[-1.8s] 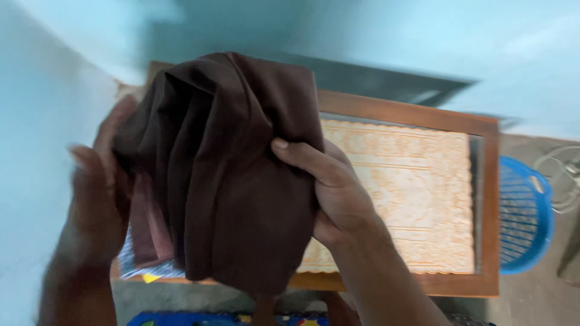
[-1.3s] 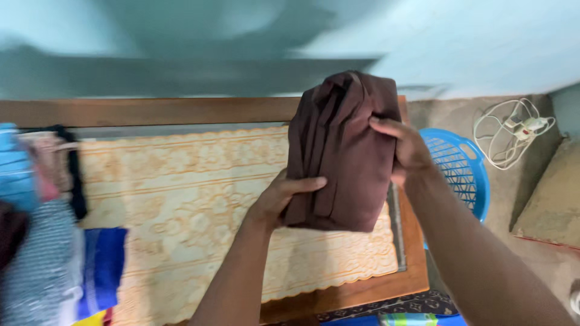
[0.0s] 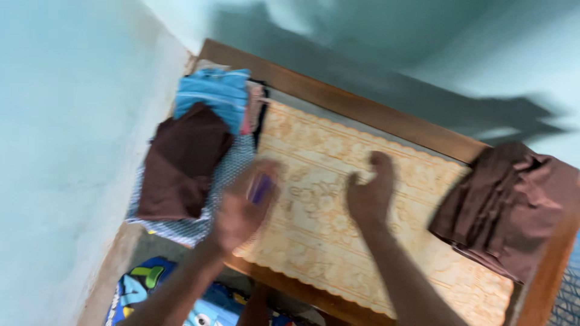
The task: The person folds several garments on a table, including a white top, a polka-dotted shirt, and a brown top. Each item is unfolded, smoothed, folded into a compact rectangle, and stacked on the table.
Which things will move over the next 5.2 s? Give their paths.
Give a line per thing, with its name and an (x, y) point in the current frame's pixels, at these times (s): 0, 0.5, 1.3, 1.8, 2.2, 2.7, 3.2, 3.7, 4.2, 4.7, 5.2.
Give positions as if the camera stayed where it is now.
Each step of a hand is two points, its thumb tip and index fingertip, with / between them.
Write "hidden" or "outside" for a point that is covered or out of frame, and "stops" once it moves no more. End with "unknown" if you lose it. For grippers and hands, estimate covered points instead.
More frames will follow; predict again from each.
dark brown folded top: (181, 165) (210, 161) (445, 170) (527, 192) (491, 192) (530, 207) stops
blue polka-dotted shirt: (204, 204) (204, 204) (204, 204) (204, 204) (204, 204) (204, 204) (206, 179) (226, 175) (444, 157) (441, 152) (426, 156)
left hand: (269, 192)/(269, 179) (170, 165)/(155, 154) (435, 173)/(429, 151) (536, 214)/(506, 174) (522, 235)/(519, 201) (307, 190)/(300, 170) (185, 186)/(162, 164) (178, 174)/(189, 150) (420, 150)/(404, 130) (439, 156)/(443, 127) (348, 163)/(349, 136)
right hand: (355, 176)/(371, 156) (168, 156)/(191, 153) (470, 161)/(478, 146) (568, 199)/outside (530, 181)/(560, 154) (392, 186)/(406, 169) (200, 186)/(233, 165) (263, 200)/(281, 161) (472, 154)/(503, 140) (444, 155)/(458, 129) (394, 167)/(404, 155)

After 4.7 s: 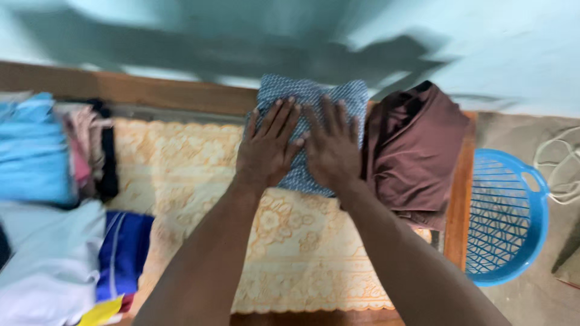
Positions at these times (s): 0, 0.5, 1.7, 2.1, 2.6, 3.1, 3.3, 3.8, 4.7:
blue polka-dotted shirt: (310, 131) (294, 143) (347, 104) stops
white and black top: (47, 263) (47, 263) (29, 259) (83, 241) (310, 137) (303, 138) (314, 150) (322, 138) (322, 138)
royal blue folded garment: (124, 254) (124, 254) (124, 254) (124, 254) (124, 254) (124, 254) (124, 254) (57, 279) (32, 268)
left hand: (304, 140)/(299, 106) (191, 189)/(178, 158) outside outside/(15, 223) (285, 147)/(261, 131) (296, 145)/(281, 111) (294, 155)/(280, 118) outside (29, 287)/(38, 284)
right hand: (311, 135)/(317, 103) (260, 168)/(265, 151) outside (90, 260)/(98, 232) (344, 144)/(365, 132) (323, 136)/(331, 107) (333, 145)/(343, 120) (90, 253)/(147, 225) (47, 307)/(32, 251)

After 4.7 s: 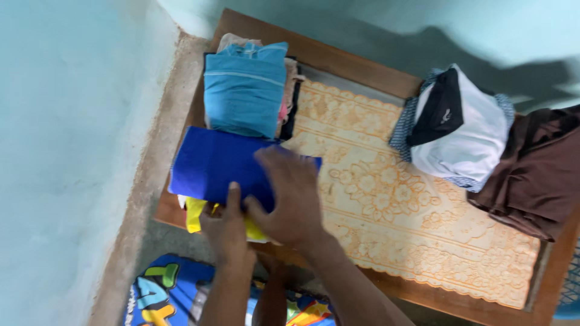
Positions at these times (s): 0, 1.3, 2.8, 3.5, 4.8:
royal blue folded garment: (236, 170) (412, 94) (392, 154) stops
yellow shirt with navy trim: (199, 216) (199, 216) (423, 84) (401, 107) (423, 101)
maroon and white folded clothes: (282, 236) (282, 236) (282, 236) (282, 236) (432, 215)
left hand: (231, 185)/(221, 187) (391, 128)/(369, 98) (411, 84)/(394, 69) (372, 109)/(367, 76) (364, 180)/(386, 176)
right hand: (255, 203)/(270, 152) (397, 147)/(415, 117) (474, 91)/(476, 81) (440, 117)/(462, 91) (484, 259)/(488, 232)

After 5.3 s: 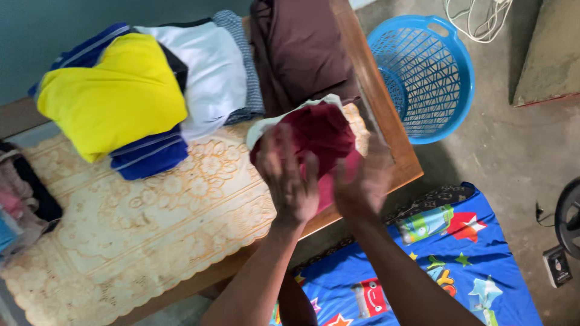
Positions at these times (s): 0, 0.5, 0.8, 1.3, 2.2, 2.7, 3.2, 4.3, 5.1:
maroon and white folded clothes: (313, 149) (312, 170) (309, 162) (320, 157) stops
light blue folded garment: (7, 231) (7, 231) (7, 231) (7, 231) outside (254, 186) (240, 191) (263, 181) (263, 181)
beige and black clothes bundle: (25, 195) (25, 195) (25, 195) (25, 195) (25, 195) (25, 195) (25, 195) outside (158, 193)
white underwear with purple trim: hidden hidden hidden hidden outside outside outside outside (154, 220)
pink underwear: (5, 201) (5, 201) (5, 201) (5, 201) (5, 201) (5, 201) (5, 201) outside (188, 207)
left hand: (309, 155)/(285, 128) (293, 166)/(278, 135) (275, 171)/(258, 140) outside outside (214, 198)/(193, 181) (115, 213)/(81, 198) outside (162, 221)/(130, 216)
right hand: (339, 161)/(365, 138) (340, 159)/(349, 128) (315, 155)/(320, 127) (6, 235)/(24, 190) outside (248, 183)/(264, 159) (215, 206)/(212, 181) outside (186, 211)/(205, 184)

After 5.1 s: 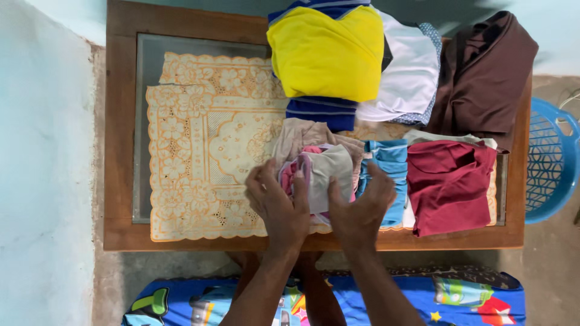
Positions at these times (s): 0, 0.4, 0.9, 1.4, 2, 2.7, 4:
beige and black clothes bundle: (313, 154) (297, 151) stops
white underwear with purple trim: (322, 179) (286, 180) (231, 169) (204, 180) (216, 168) hidden hidden
pink underwear: (295, 174) (316, 175) (316, 175) (280, 179) (251, 182) (317, 165) (321, 298)
left hand: (301, 179)/(274, 163) (270, 178)/(260, 165) (244, 174)/(207, 152) (249, 182)/(233, 157) (247, 188)/(214, 181) (316, 163)/(282, 128) outside
right hand: (329, 181)/(363, 165) (280, 194)/(286, 175) (295, 175)/(323, 157) (260, 184)/(272, 169) (293, 198)/(306, 189) (357, 171)/(374, 152) outside

